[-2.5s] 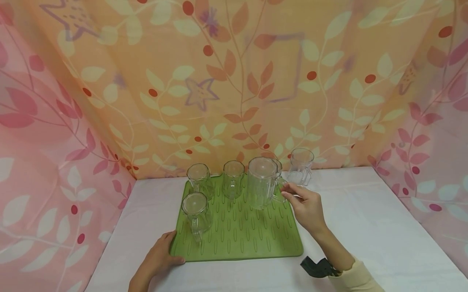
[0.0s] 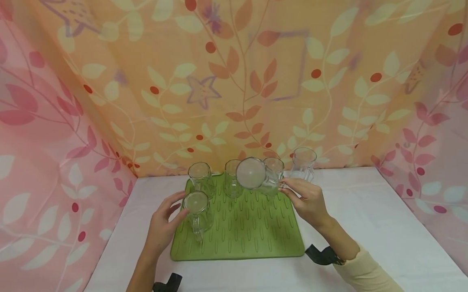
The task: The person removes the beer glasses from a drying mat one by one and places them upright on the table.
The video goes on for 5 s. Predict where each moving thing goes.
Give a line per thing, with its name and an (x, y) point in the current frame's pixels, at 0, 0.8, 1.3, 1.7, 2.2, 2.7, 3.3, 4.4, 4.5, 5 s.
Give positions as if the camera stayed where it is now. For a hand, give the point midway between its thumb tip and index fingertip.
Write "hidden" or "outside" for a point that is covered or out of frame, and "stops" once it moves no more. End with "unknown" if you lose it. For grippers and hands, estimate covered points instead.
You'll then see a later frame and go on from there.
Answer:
clear glass beer mug: (257, 176) (252, 182) (249, 187) (246, 189) (243, 192) stops
left hand: (186, 202) (209, 184) (219, 176) (225, 173) (233, 176) (242, 182) (238, 178) (238, 180) (239, 183) (237, 187)
right hand: (278, 186) (276, 191) (274, 195) (271, 198) (267, 203) (267, 203) (266, 203) (261, 212) (260, 212) (265, 201)

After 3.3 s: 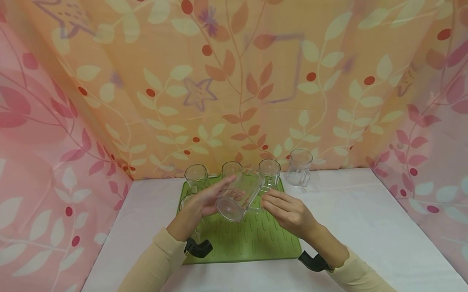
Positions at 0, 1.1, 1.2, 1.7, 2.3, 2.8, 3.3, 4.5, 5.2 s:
clear glass beer mug: (239, 195) (238, 196) (237, 197) (238, 195) (239, 199) (240, 203) (241, 206) (244, 210) (246, 210)
left hand: (235, 180) (235, 182) (236, 185) (234, 189) (235, 191) (234, 193) (235, 198) (238, 204) (240, 207)
right hand: (263, 205) (258, 213) (257, 214) (262, 202) (269, 194) (271, 192) (270, 194) (268, 200) (269, 202)

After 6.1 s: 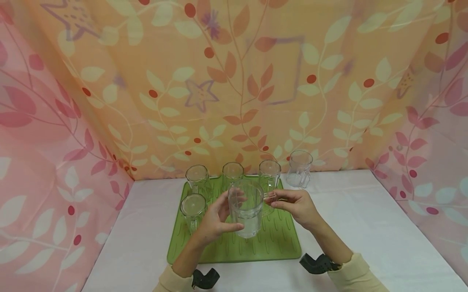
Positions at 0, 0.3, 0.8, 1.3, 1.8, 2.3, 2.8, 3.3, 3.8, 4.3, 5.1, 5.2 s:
clear glass beer mug: (246, 209) (246, 209) (248, 207) (253, 198) (261, 187) (274, 173) (285, 165) (297, 159) (308, 153) (324, 151) (339, 152) (340, 154)
left hand: (241, 208) (242, 206) (242, 204) (238, 203) (230, 202) (221, 202) (208, 203) (194, 205) (181, 211) (171, 219) (178, 234) (178, 236)
right hand: (270, 201) (269, 200) (272, 200) (276, 193) (286, 185) (299, 176) (310, 169) (322, 165) (333, 161) (345, 159) (357, 162) (358, 164)

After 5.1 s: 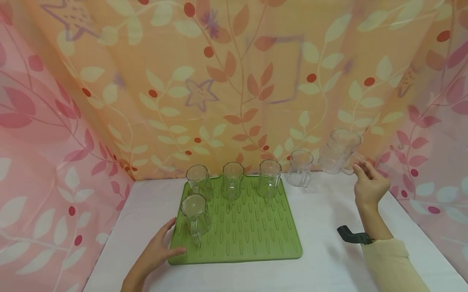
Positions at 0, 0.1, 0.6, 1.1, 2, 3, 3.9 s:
clear glass beer mug: (340, 152) (341, 154) (336, 160) (331, 166) (323, 169) stops
left hand: (179, 234) (179, 236) (179, 241) (178, 244) (177, 246) stops
right hand: (358, 161) (359, 163) (354, 168) (347, 174) (338, 179) (335, 181) (305, 192)

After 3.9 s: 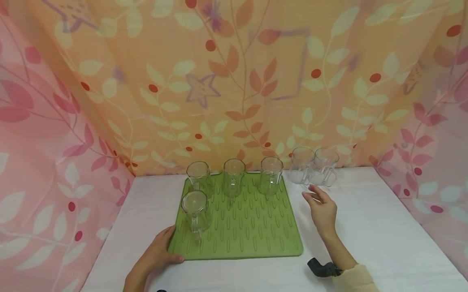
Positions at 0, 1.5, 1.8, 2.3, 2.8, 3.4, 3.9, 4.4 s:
right hand: (307, 190) (223, 218) (211, 227) (196, 239) (189, 239) (193, 238) (197, 236) (201, 233)

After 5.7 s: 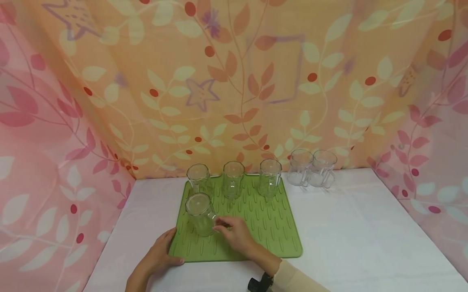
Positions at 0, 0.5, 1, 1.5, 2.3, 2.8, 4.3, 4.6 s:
clear glass beer mug: (201, 214) (206, 214) (213, 213) (221, 211) (235, 207) (240, 205) (250, 207) (250, 207)
right hand: (212, 227) (220, 217) (228, 215) (237, 211) (253, 209) (260, 208) (269, 210) (270, 211)

